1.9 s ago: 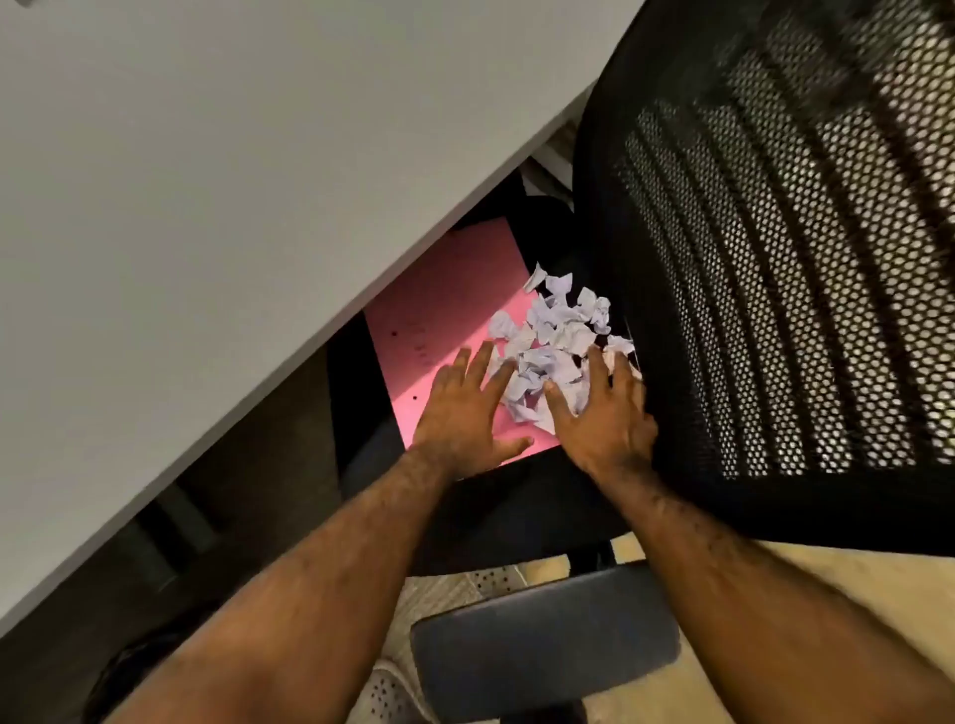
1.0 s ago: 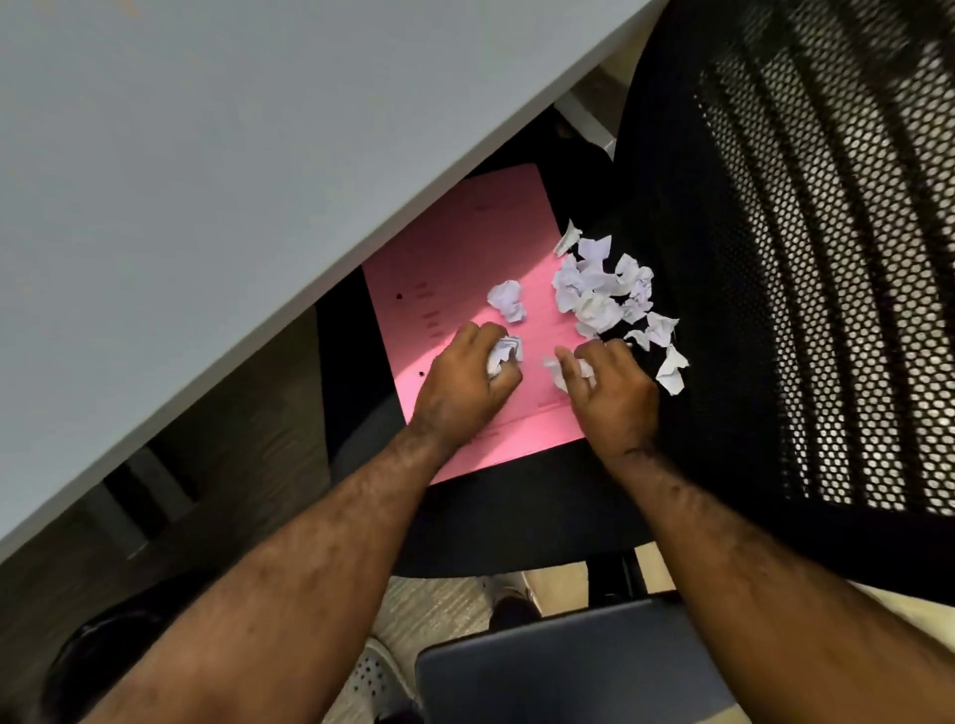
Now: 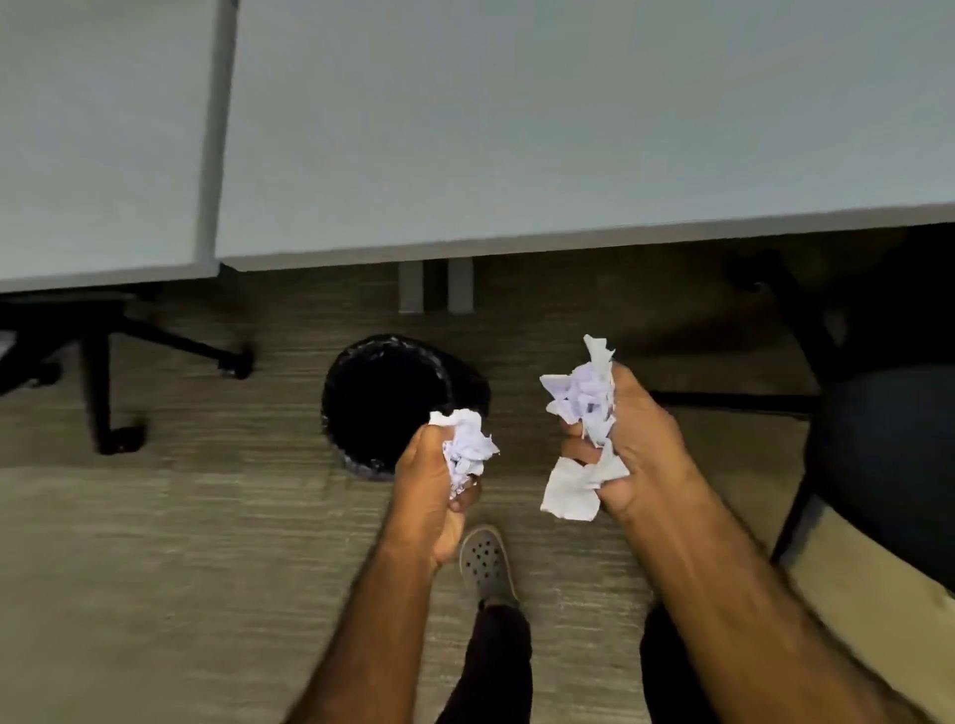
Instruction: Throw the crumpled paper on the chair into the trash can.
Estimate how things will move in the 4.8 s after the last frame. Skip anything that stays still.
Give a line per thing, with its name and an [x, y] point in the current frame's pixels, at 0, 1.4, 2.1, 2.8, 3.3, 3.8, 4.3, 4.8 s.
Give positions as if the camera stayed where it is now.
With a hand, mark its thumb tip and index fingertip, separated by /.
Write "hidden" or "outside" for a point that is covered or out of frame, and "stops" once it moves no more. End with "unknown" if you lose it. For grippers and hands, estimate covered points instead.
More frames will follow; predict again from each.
crumpled white paper: [466, 448] [383, 411] hidden hidden hidden hidden hidden hidden
small crumpled white paper: outside outside outside hidden hidden outside [760, 355] [377, 433]
crumpled white paper: outside outside outside outside outside outside outside [459, 368]
left hand: [453, 425]/[468, 434] [427, 426]/[420, 411] outside outside outside outside [818, 318]/[786, 360] [372, 408]/[376, 439]
right hand: [591, 365]/[576, 381] [429, 381]/[441, 374] outside outside outside outside outside [458, 314]/[450, 336]

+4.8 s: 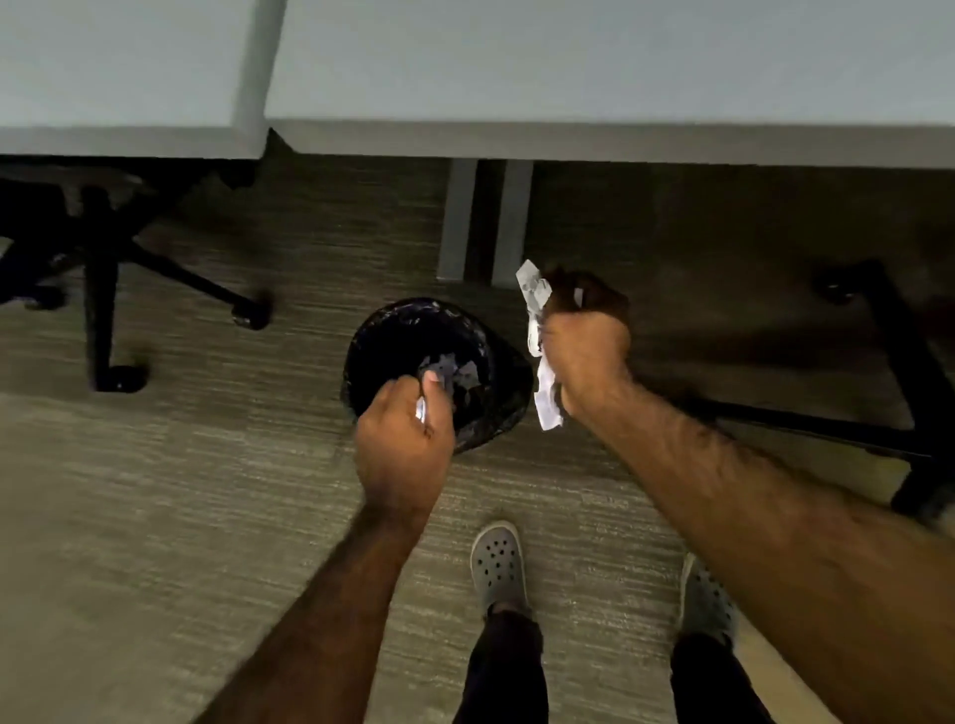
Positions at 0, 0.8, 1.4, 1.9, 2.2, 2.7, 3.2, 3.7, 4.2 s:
crumpled white paper: [539, 340] [418, 389] hidden hidden hidden hidden hidden hidden hidden
crumpled white paper scraps: outside outside outside outside outside outside outside outside [459, 421]
left hand: [423, 376]/[422, 414] [403, 395]/[388, 383] [814, 376]/[758, 373] outside outside outside outside outside [414, 353]/[429, 396]
right hand: [545, 272]/[532, 299] [426, 385]/[437, 358] [907, 308]/[818, 320] unknown

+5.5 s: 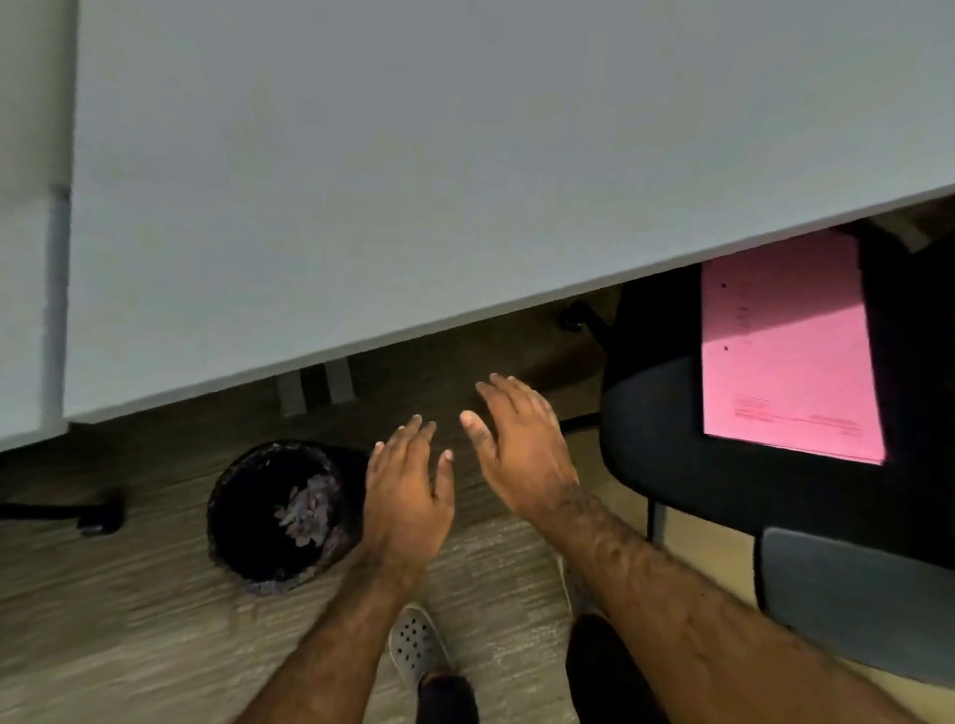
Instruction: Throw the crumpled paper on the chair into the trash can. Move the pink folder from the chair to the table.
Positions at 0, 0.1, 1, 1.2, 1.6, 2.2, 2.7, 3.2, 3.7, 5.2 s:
pink folder: [788, 343] [788, 343] [796, 342] [825, 371] [931, 438] outside outside outside outside outside
left hand: [446, 452]/[430, 428] [528, 438]/[507, 405] [755, 402]/[730, 350] [787, 415]/[790, 366] [847, 499]/[885, 469] outside outside outside outside outside
right hand: [468, 411]/[480, 383] [548, 395]/[556, 366] [851, 453]/[869, 443] [912, 471]/[904, 482] outside outside outside outside outside outside

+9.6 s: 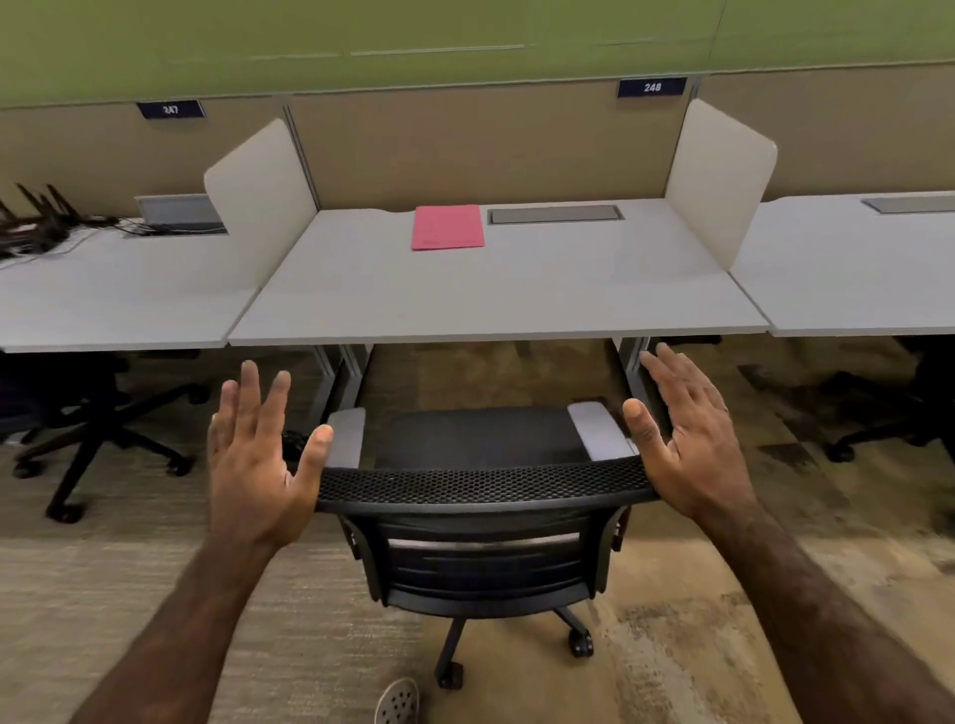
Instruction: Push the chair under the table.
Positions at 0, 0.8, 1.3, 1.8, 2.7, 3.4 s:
black mesh office chair: [485, 522] [463, 451] [441, 401] [416, 358] [404, 322] [423, 321]
left hand: [320, 430]/[281, 374] [334, 338]/[307, 311] [331, 290]/[303, 269] [320, 260]/[294, 236] [331, 231]/[315, 218] [331, 234]/[311, 233]
right hand: [631, 401]/[645, 349] [570, 317]/[588, 290] [517, 289]/[537, 290] [490, 264]/[513, 263] [482, 234]/[508, 239] [495, 225]/[509, 235]

